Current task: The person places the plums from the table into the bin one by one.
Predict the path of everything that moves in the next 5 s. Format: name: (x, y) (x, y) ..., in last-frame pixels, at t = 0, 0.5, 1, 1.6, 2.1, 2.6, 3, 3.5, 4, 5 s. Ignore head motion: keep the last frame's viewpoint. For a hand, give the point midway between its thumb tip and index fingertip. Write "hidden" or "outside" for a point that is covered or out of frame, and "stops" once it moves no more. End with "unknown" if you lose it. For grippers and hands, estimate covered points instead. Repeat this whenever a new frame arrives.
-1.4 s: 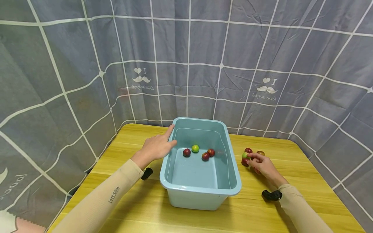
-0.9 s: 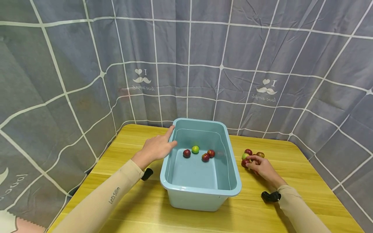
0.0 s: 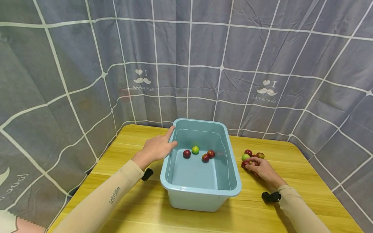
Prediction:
dark red plum: (245, 164) (245, 162) (245, 158) (243, 151) (240, 144) (238, 135) (235, 129) (229, 124) (218, 122) (199, 129)
right hand: (244, 164) (245, 162) (244, 159) (241, 151) (238, 144) (237, 135) (234, 129) (227, 123) (216, 121) (197, 127)

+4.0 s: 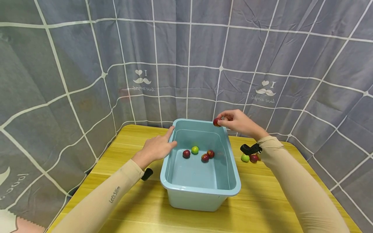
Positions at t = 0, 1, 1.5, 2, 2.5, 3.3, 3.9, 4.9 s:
dark red plum: (217, 122) (198, 128) (197, 131) (191, 168) stops
right hand: (215, 121) (196, 127) (195, 132) (198, 131) (201, 129) (217, 129) (229, 132) (238, 138)

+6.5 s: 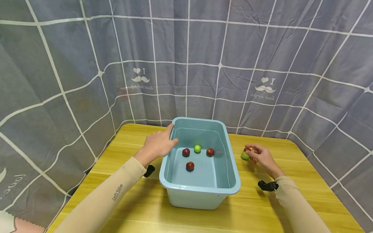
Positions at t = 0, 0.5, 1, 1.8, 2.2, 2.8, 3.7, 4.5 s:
right hand: (244, 150) (244, 153) (243, 154) (243, 155) (244, 155) (243, 157) (243, 158) (241, 155)

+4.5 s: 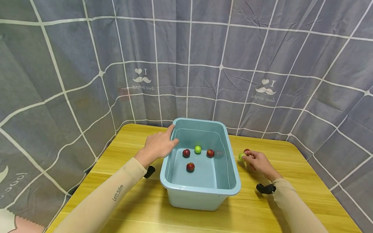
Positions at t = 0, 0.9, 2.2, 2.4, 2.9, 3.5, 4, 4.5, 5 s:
green plum: (242, 157) (241, 147) (233, 131) (231, 128) (227, 124) (218, 123) (208, 125) (203, 125) (201, 128)
right hand: (241, 157) (239, 147) (232, 130) (230, 127) (225, 123) (215, 123) (206, 124) (200, 125) (197, 128)

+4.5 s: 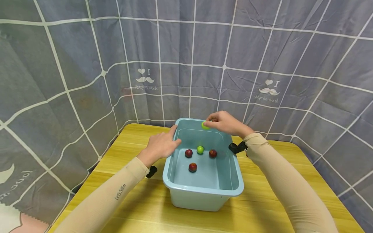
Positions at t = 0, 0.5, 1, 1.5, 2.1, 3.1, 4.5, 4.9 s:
green plum: (206, 125) (203, 128) (199, 157) stops
right hand: (202, 125) (200, 128) (201, 127) (207, 126) (220, 128) (238, 134) (256, 140) (258, 143)

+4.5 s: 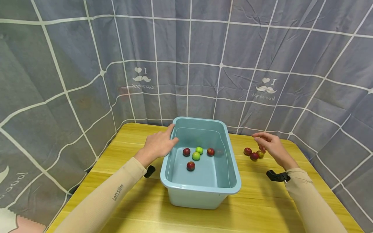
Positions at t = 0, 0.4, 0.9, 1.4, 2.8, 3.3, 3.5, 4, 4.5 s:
right hand: (253, 138) (255, 141) (257, 145) (258, 148) (260, 151) stops

